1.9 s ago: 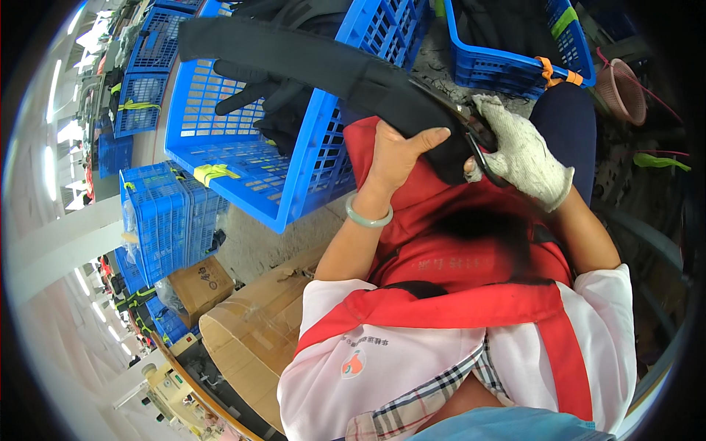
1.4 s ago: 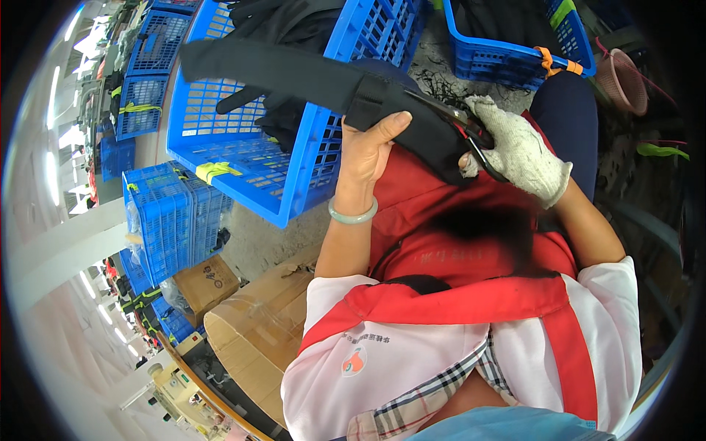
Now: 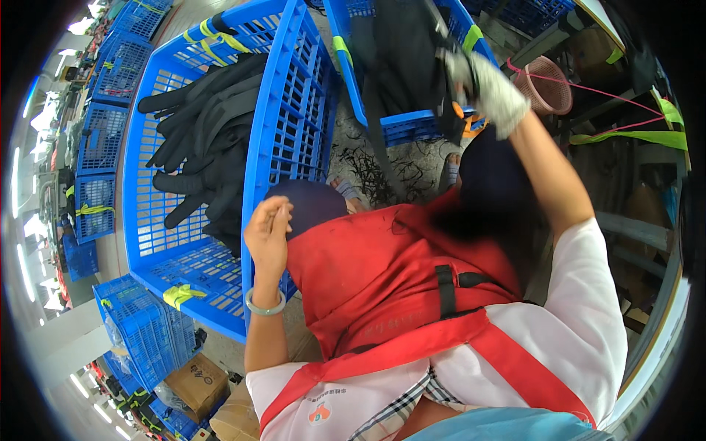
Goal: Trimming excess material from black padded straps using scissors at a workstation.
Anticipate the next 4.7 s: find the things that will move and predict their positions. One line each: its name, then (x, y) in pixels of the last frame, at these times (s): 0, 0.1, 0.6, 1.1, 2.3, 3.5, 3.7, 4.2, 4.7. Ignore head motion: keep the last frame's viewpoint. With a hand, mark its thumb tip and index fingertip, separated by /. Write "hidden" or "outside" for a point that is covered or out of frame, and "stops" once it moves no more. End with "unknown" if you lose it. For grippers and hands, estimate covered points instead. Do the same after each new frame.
black-handled scissors: (455, 53) (459, 28) (467, 68) (402, 109) (350, 149) (381, 234) (376, 237) (371, 236) (374, 220)
black padded strap: (414, 50) (430, 46) hidden hidden hidden hidden hidden hidden hidden
black padded strap: hidden hidden hidden hidden (187, 213) (235, 230) (239, 229) (240, 227) (247, 231)
left hand: (285, 209)/(286, 202) (286, 212)/(287, 206) (307, 205)/(308, 200) (218, 199)/(215, 184) (252, 244)/(248, 229) (314, 249)/(302, 229) (322, 251)/(309, 230) (320, 249)/(309, 229) (307, 248)/(296, 229)
right hand: (444, 56)/(437, 64) (446, 21)/(446, 30) (464, 75)/(469, 71) (404, 107)/(407, 125) (354, 142)/(348, 169) (400, 277)/(387, 216) (400, 285)/(384, 220) (387, 278)/(381, 225) (397, 235)/(379, 206)

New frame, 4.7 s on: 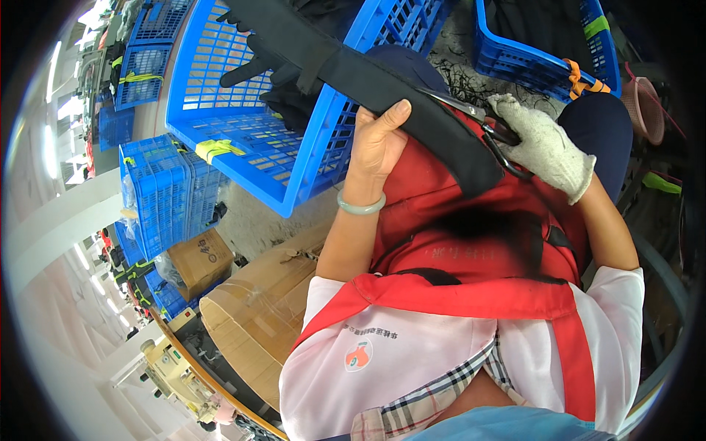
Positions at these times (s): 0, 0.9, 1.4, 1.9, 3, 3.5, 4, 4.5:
black-handled scissors: (482, 118) (468, 120) (469, 124) (471, 124) (458, 113) (461, 115) (466, 118) (458, 111)
black padded strap: (342, 68) (334, 73) (335, 75) (336, 78) (348, 71) (348, 75) stops
right hand: (501, 143)/(492, 106) (489, 156)/(483, 102) (482, 151)/(478, 103) (485, 148)/(481, 108) (473, 147)/(469, 105) (481, 153)/(474, 105) (485, 151)/(476, 99) (482, 151)/(469, 96)

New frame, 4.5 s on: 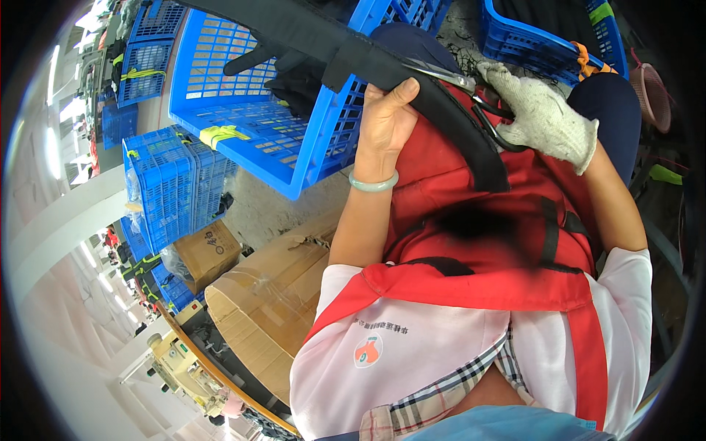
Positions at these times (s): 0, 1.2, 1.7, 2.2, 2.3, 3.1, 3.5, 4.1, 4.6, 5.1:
black-handled scissors: (470, 86) (459, 88) (457, 90) (460, 81) (459, 80) (456, 74) (462, 74) stops
black padded strap: (355, 54) (362, 53) (370, 53) (371, 52) (369, 53) (381, 58) (379, 57) (385, 59) stops
left hand: (415, 84)/(403, 60) (417, 85)/(411, 60) (422, 87)/(412, 63) (418, 86)/(409, 63) (413, 85)/(406, 62) (411, 97)/(415, 80) (402, 98)/(409, 82) (409, 98)/(418, 78) stops
right hand: (497, 127)/(481, 72) (468, 104)/(463, 74) (463, 108)/(459, 78) (464, 105)/(465, 77) (465, 107)/(466, 76) (458, 105)/(461, 68) (467, 108)/(474, 70) (473, 113)/(477, 69) (473, 117)/(479, 70) (469, 107)/(478, 74)

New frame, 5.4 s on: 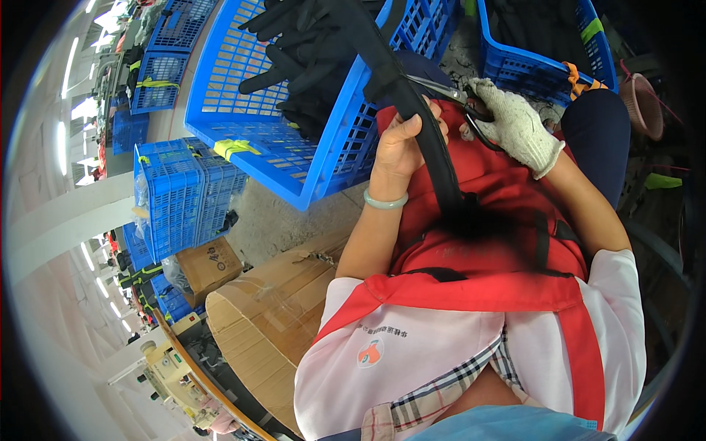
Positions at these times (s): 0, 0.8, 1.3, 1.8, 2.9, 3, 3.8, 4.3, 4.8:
black-handled scissors: (460, 98) (462, 101) (459, 96) (457, 97) (467, 95) (479, 88) (463, 103) (470, 81) (492, 127)
black padded strap: (394, 82) (393, 83) (396, 82) (394, 82) (397, 82) (397, 81) (394, 88) (388, 77) (414, 111)
left hand: (418, 119)/(422, 107) (416, 115)/(417, 113) (418, 116)/(421, 113) (414, 117)/(422, 104) (424, 119)/(427, 93) (424, 117)/(426, 94) (429, 125)/(429, 99) (433, 103)/(429, 81) (377, 86)/(370, 68)
right hand: (463, 128)/(470, 100) (467, 138)/(472, 93) (463, 132)/(473, 94) (461, 127)/(469, 103) (467, 121)/(471, 100) (471, 110)/(473, 94) (466, 139)/(476, 100) (463, 120)/(465, 99) (510, 162)/(492, 120)

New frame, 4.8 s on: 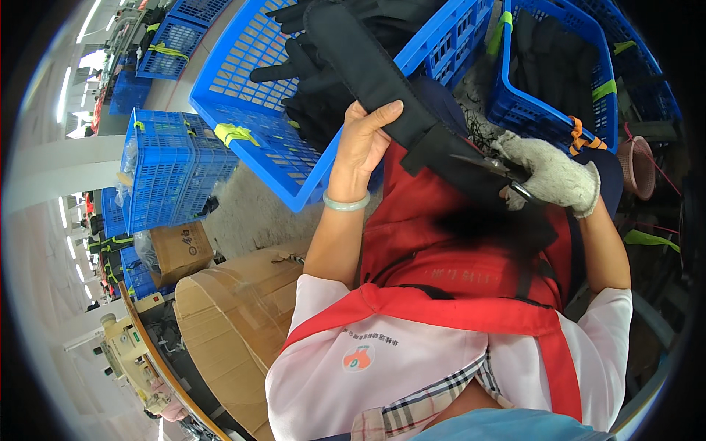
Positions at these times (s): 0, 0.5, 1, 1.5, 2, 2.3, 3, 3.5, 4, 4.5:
black-handled scissors: (496, 168) (510, 147) (538, 59) (524, 132) (517, 134) (524, 132) (551, 133) (554, 119) (513, 138) (604, 77)
black padded strap: (428, 138) (460, 128) (499, 175) (482, 182) (486, 181) (487, 182) (493, 191) (494, 188) (491, 175) (541, 69)
left hand: (399, 106)/(395, 88) (399, 66)/(397, 60) (502, 122)/(502, 113) (468, 101)/(469, 93) (479, 102)/(480, 94) (489, 111)/(488, 104) (512, 132)/(512, 120) (511, 121)/(516, 113) (479, 100)/(483, 96) (536, 96)/(511, 40)
right hand: (506, 203)/(497, 160) (523, 152)/(517, 136) (510, 83)/(516, 66) (516, 175)/(536, 128) (510, 174)/(529, 128) (520, 174)/(533, 131) (549, 173)/(557, 119) (553, 155)/(558, 105) (498, 180)/(525, 134) (573, 71)/(573, 46)

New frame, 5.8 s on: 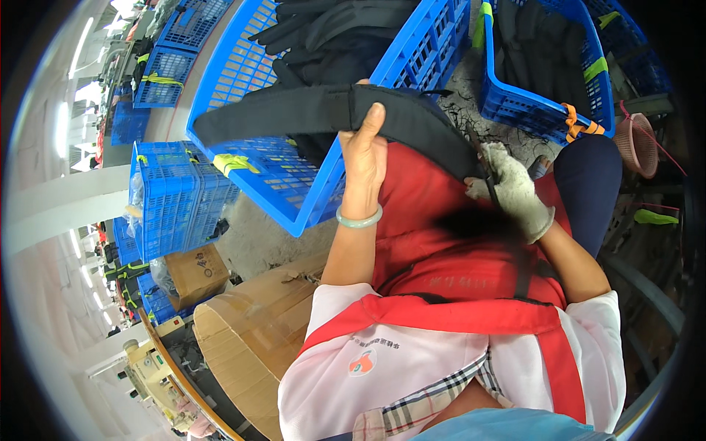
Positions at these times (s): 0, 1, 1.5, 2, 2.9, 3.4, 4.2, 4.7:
black-handled scissors: (482, 157) (473, 161) (476, 160) (469, 155) (503, 124) (540, 76) (570, 43) (506, 77)
black padded strap: (353, 108) (373, 114) (378, 118) (389, 120) (404, 88) (529, 89) hidden hidden
left hand: (376, 100)/(371, 90) (425, 146)/(412, 120) (423, 144)/(411, 118) (425, 138)/(414, 117) (421, 105)/(423, 94) (435, 114)/(449, 118) (330, 114)/(330, 116) (354, 158)/(353, 168)
right hand: (469, 186)/(473, 155) (473, 219)/(481, 158) (472, 201)/(480, 164) (469, 203)/(479, 148) (496, 150)/(497, 135) (552, 89)/(539, 101) (560, 44)/(561, 48) (507, 93)/(511, 88)

